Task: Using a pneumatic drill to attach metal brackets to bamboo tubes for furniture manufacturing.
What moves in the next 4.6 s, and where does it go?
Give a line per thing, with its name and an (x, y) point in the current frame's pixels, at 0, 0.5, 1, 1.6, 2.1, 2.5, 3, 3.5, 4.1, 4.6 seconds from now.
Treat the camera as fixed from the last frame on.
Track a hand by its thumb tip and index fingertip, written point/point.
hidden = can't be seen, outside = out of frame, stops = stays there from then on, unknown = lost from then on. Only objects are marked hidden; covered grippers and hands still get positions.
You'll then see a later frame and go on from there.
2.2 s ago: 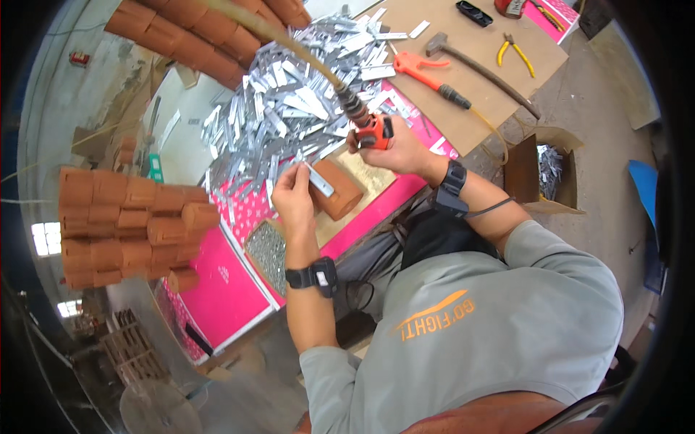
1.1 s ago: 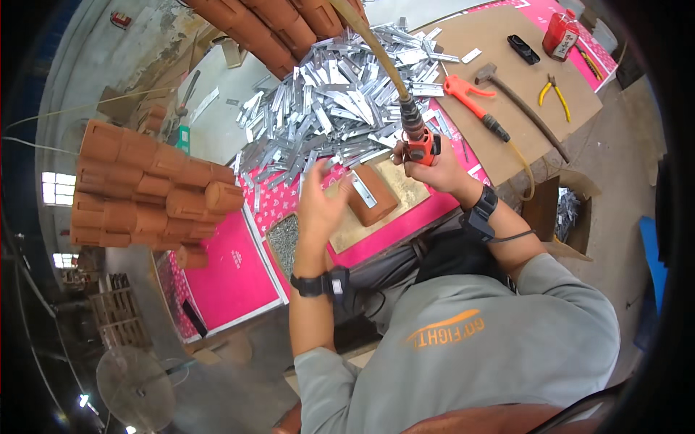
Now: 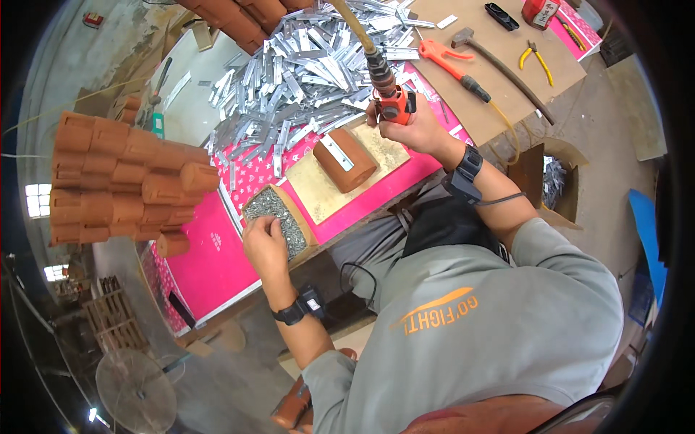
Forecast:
orange pneumatic drill: (393, 103) (389, 92) (338, 86) (333, 102) (328, 107) (312, 88) (317, 98) (319, 98) (323, 101) (325, 99)
flat metal bracket: (337, 152) (337, 152) (337, 152) hidden hidden hidden (343, 159) stops
small screw: hidden hidden (349, 186) (362, 182) (357, 175) (346, 153) hidden hidden hidden hidden
left hand: (277, 222)/(273, 221) (267, 219)/(261, 213) (349, 191)/(345, 183) (364, 189)/(359, 183) (360, 179)/(351, 177) (352, 158)/(344, 155) stops
right hand: (383, 128)/(371, 112) (378, 122)/(366, 100) (321, 138)/(300, 117) (315, 149)/(296, 132) (314, 155)/(293, 138) (302, 123)/(287, 112) (308, 139)/(288, 120) (310, 136)/(290, 120) (311, 139)/(299, 130) (313, 139)/(293, 122)

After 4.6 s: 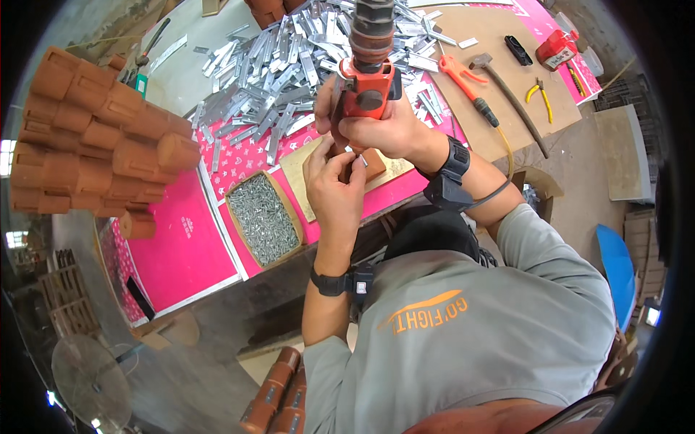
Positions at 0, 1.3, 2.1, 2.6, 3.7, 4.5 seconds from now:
orange pneumatic drill: (369, 89) (321, 92) (328, 89) (325, 94) (322, 90) (346, 76)
left hand: (359, 162)/(352, 157) (263, 220)/(255, 217) (289, 205)/(293, 211) (329, 200)/(333, 200) (332, 216)/(332, 207) (344, 194)/(344, 187)
right hand: (344, 128)/(326, 105) (315, 137)/(308, 125) (319, 133)/(311, 120) (312, 135)/(308, 122) (306, 125)/(305, 117) (330, 110)/(315, 93)

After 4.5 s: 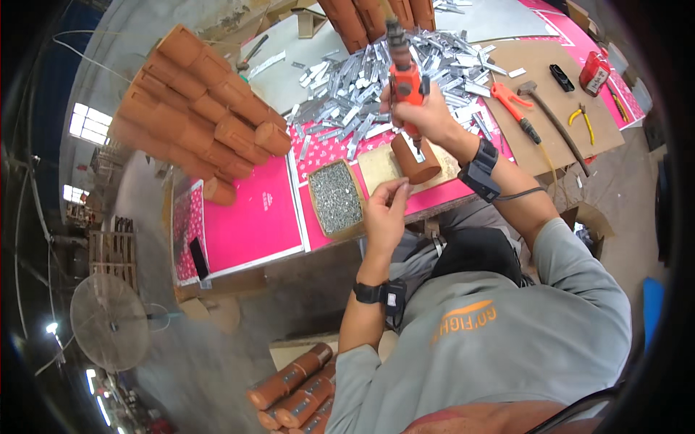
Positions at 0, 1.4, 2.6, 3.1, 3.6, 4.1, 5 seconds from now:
orange pneumatic drill: (407, 86) (404, 69) (398, 75) (397, 75) (395, 81) (389, 81) (429, 118)
small screw: (407, 181) (407, 141) (406, 140) (406, 139) hidden hidden hidden
left hand: (405, 186)/(406, 183) (412, 146)/(406, 142) (408, 146)/(403, 140) (408, 144)/(402, 140) (429, 163)/(394, 134) (437, 169)/(396, 131) (414, 189)/(388, 144)
right hand: (396, 108)/(386, 96) (391, 97)/(382, 80) (387, 99)/(379, 85) (385, 98)/(377, 87) (388, 105)/(379, 95) (383, 111)/(373, 93) (419, 136)/(413, 121)

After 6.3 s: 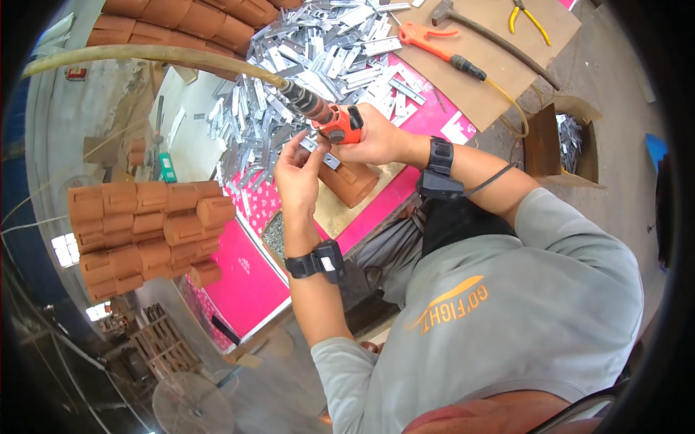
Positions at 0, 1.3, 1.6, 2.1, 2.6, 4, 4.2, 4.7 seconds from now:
orange pneumatic drill: (338, 123) (341, 124) (341, 121) (345, 117) (344, 116) (289, 137) stops
flat metal bracket: (320, 153) (332, 188) stops
small screw: hidden hidden hidden hidden hidden (350, 191) (349, 188) (346, 172)
left hand: (323, 146)/(307, 133) (352, 190)/(305, 167) (295, 237)/(285, 233) (298, 238)/(294, 236) (292, 236)/(287, 233) (351, 196)/(348, 191) (351, 192)/(349, 190) (353, 176)/(346, 175)
right hand: (336, 154)/(322, 136) (344, 150)/(324, 135) (345, 147)/(327, 134) (345, 145)/(326, 130) (345, 144)/(323, 124) (284, 184)/(266, 171) (284, 182)/(265, 170) (293, 175)/(270, 164)

